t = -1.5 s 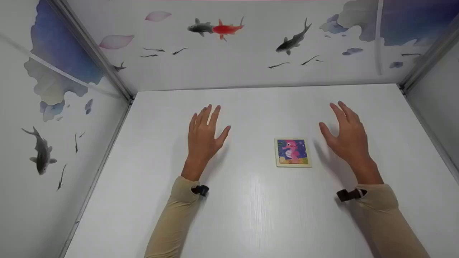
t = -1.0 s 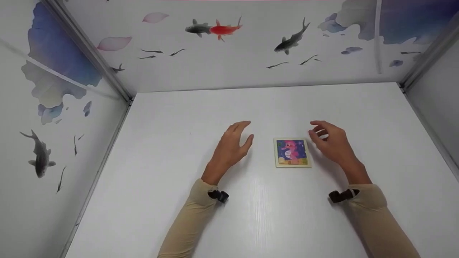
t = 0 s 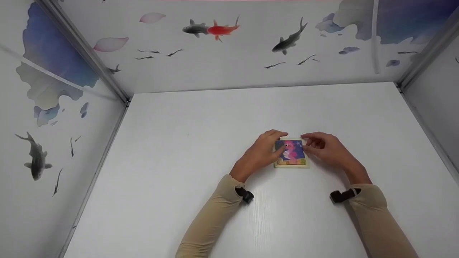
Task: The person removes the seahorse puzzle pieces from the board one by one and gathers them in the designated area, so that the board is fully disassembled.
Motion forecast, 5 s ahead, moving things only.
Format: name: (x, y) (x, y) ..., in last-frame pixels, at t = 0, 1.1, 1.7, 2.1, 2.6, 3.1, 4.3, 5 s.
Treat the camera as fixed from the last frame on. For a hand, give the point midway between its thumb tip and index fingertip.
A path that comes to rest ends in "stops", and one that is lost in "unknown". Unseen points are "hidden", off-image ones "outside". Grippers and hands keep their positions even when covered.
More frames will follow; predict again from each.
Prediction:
left hand: (289, 142) (298, 144) (298, 145) (298, 144) (300, 149) stops

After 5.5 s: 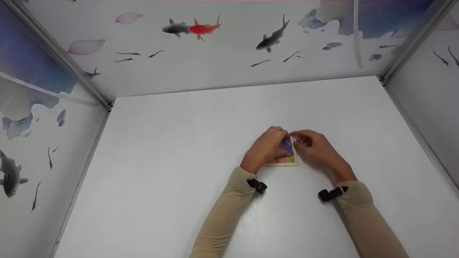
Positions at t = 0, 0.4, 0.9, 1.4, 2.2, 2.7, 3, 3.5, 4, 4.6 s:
blue starry corner puzzle piece: (288, 143) (288, 143) (288, 143) (288, 141) (286, 142) (286, 141) (280, 134) (255, 135) (255, 142) (254, 141)
left hand: (292, 147) (292, 146) (292, 143) (292, 145) (290, 143) (291, 141) (283, 135) (260, 136) (259, 143) (260, 140)

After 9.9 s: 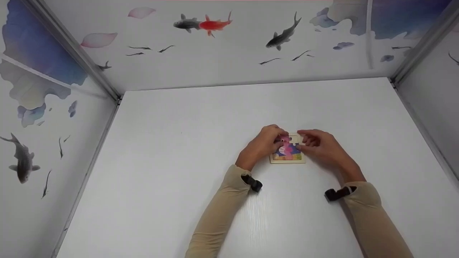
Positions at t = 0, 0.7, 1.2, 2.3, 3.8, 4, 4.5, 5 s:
pink seahorse head puzzle piece: (285, 138) (275, 132) (254, 137) (251, 138) hidden hidden hidden hidden
left hand: (289, 140) (278, 133) (257, 137) (260, 137) (279, 142) (279, 142) (280, 141) (278, 138)

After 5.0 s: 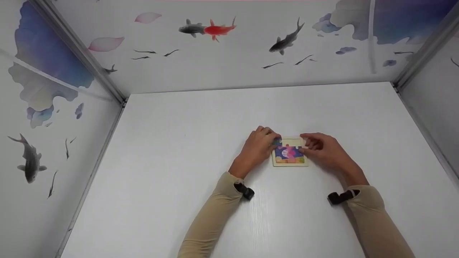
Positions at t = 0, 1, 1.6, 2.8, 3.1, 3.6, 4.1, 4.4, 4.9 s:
teal corner puzzle piece: (277, 142) (240, 137) (239, 143) stops
left hand: (281, 142) (246, 137) (242, 144) (282, 151) (296, 151) stops

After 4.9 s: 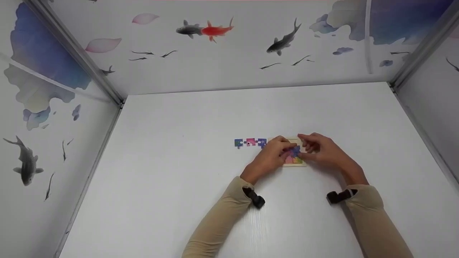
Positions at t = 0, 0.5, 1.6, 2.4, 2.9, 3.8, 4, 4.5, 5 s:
dark blue edge puzzle piece: (296, 150) (296, 150) (277, 142) (263, 152) (263, 152) hidden hidden hidden hidden
left hand: (297, 150) (296, 149) (277, 142) (264, 150) (264, 153) (286, 152) (289, 151) stops

